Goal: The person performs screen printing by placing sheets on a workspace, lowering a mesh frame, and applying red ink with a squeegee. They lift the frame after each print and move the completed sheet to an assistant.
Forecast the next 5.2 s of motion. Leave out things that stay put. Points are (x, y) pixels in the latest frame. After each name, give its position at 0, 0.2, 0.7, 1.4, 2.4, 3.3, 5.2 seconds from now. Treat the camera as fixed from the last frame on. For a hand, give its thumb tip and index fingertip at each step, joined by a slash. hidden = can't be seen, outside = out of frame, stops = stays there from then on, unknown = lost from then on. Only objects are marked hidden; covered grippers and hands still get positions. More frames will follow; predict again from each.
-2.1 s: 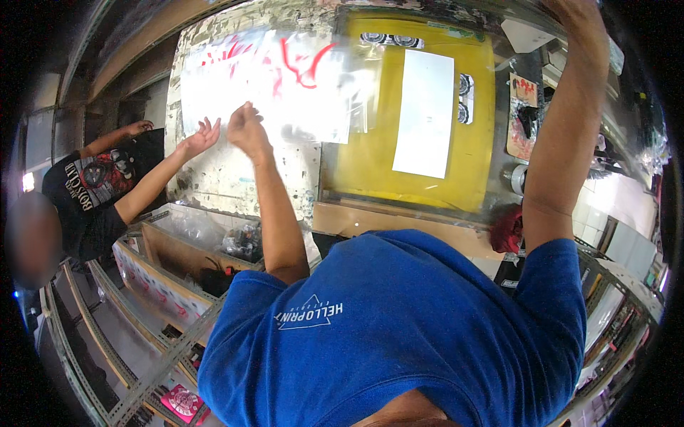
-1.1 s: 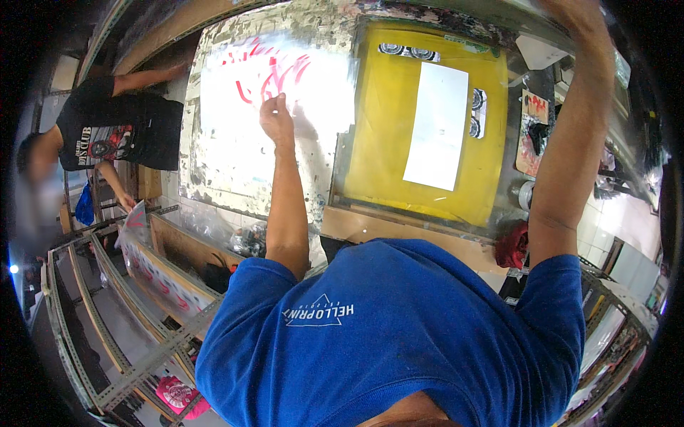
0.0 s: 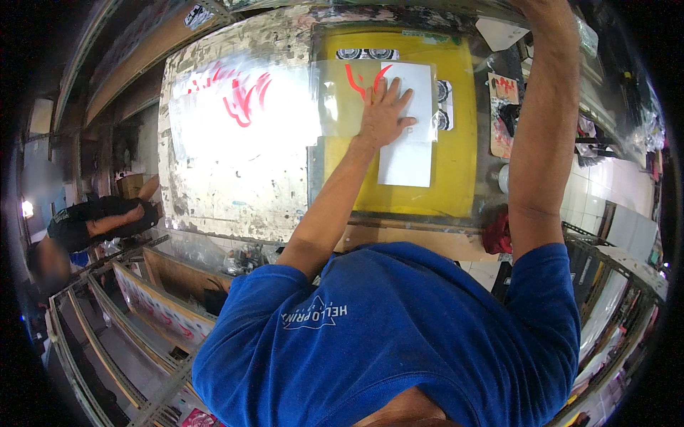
metal mesh printing frame: (465, 3) (470, 6) (397, 17) (404, 91) (403, 87) hidden hidden
ink-stained squeegee: hidden hidden hidden (408, 125) (414, 57) hidden hidden
clear plastic sheet with red design: hidden hidden hidden hidden hidden (265, 111) (374, 106)
left hand: (414, 121)/(410, 91) (416, 119)/(411, 91) (386, 93)/(343, 59) (354, 176)/(330, 155) (346, 175)/(323, 155) (325, 112)/(320, 115) (401, 137)/(399, 111)
right hand: outside outside outside (411, 136)/(402, 105) (428, 60)/(418, 34) unknown

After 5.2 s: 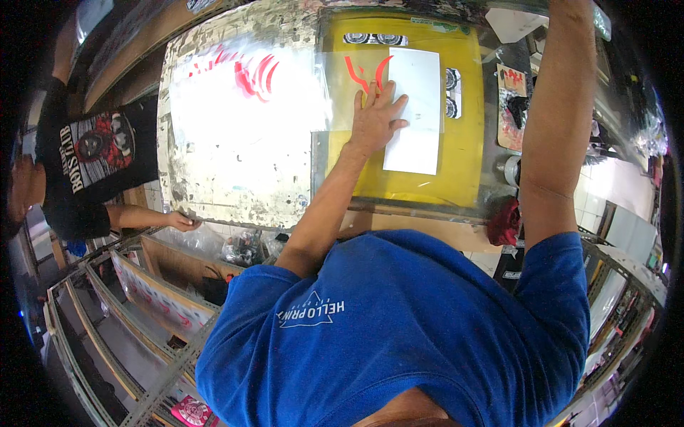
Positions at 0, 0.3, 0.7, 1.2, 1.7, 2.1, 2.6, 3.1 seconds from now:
metal mesh printing frame: hidden hidden hidden (406, 26) (411, 81) (411, 77) (411, 77) (414, 47)
ink-stained squeegee: hidden hidden hidden hidden (413, 124) (417, 29) outside (414, 71)

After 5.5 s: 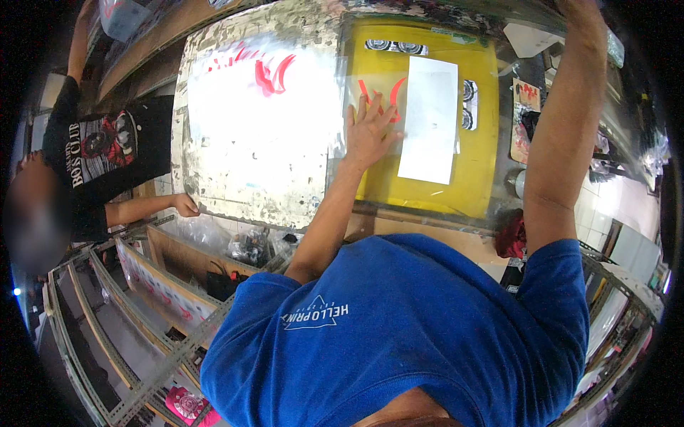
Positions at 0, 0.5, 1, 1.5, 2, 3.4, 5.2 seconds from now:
metal mesh printing frame: hidden (508, 9) (507, 17) (435, 75) (432, 87) (434, 43) outside
ink-stained squeegee: hidden hidden hidden (431, 96) (434, 108) (445, 47) hidden
clear plastic sheet with red design: (393, 114) (401, 92) (402, 94) hidden hidden (402, 114) (402, 114)
left hand: (404, 135)/(394, 106) (405, 110)/(400, 83) (412, 109)/(405, 82) (377, 136)/(343, 106) (375, 167)/(350, 144) (334, 91)/(305, 75) (326, 74)/(324, 73)

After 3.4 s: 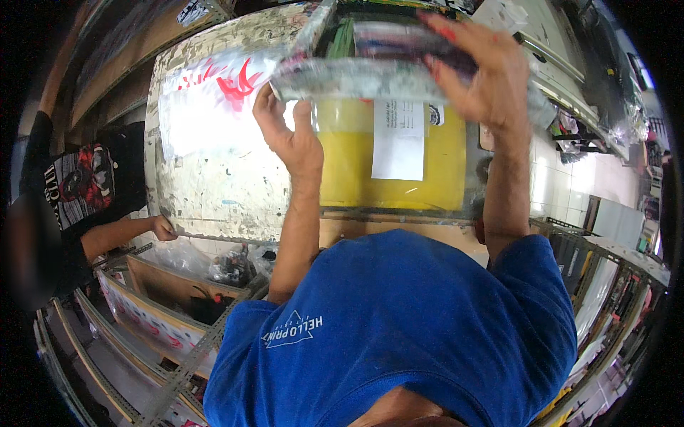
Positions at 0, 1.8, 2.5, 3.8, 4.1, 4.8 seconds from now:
metal mesh printing frame: (401, 43) outside outside (400, 69) (398, 88) (395, 87)
ink-stained squeegee: (411, 45) hidden hidden (404, 95) (402, 137) (404, 14)
clear plastic sheet with red design: hidden (255, 98) (366, 101) hidden hidden hidden
left hand: (305, 97)/(276, 84) (294, 84)/(292, 84) (390, 124)/(382, 100) (343, 139)/(304, 113) (346, 170)/(322, 148) (344, 175)/(322, 153)
right hand: (444, 59)/(430, 23) outside outside (422, 98)/(418, 69) (403, 145)/(395, 114) (404, 21)/(395, 3)

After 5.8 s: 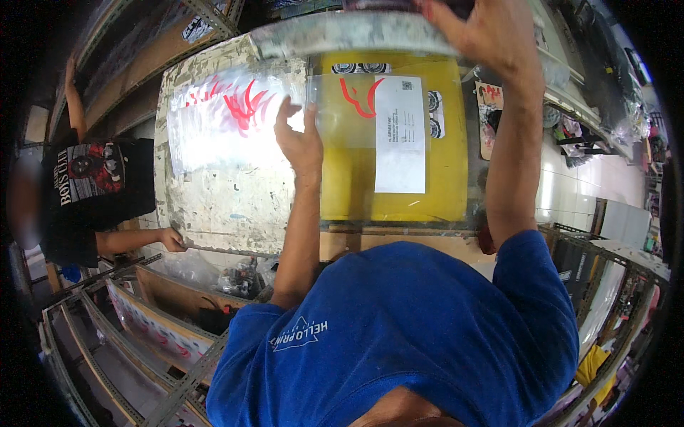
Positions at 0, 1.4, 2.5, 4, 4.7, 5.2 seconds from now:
metal mesh printing frame: (401, 21) (413, 9) (426, 10) (392, 101) stops
ink-stained squeegee: (406, 4) hidden hidden (398, 151) (392, 38) (400, 55)
clear plastic sheet with red design: hidden (249, 128) (364, 111) hidden hidden hidden
left hand: (314, 111)/(286, 103) (276, 125)/(265, 119) (392, 134)/(382, 110) (349, 186)/(324, 166) stops
right hand: (428, 9)/outside outside outside (402, 161)/(390, 134) (394, 41)/(383, 22) (408, 56)/(403, 33)

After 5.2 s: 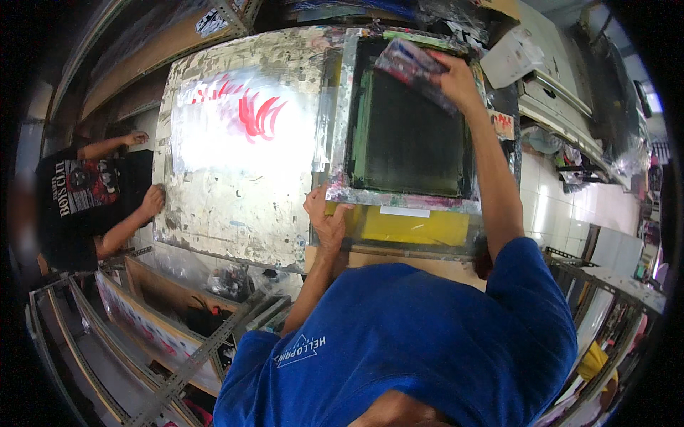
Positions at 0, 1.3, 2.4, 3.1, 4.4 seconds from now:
metal mesh printing frame: (409, 120) (457, 36) (452, 29) (441, 20) (461, 39)
clear plastic sheet with red design: hidden (370, 125) (116, 126) (116, 126) hidden
clear plastic sheet with red design: hidden (269, 133) (277, 134) (284, 132) (380, 131)
left hand: (351, 203)/(328, 183) (287, 136)/(292, 141) (317, 155)/(311, 149) (293, 132)/(291, 134) (411, 159)/(410, 133)
right hand: (429, 76)/(427, 52) outside outside outside outside

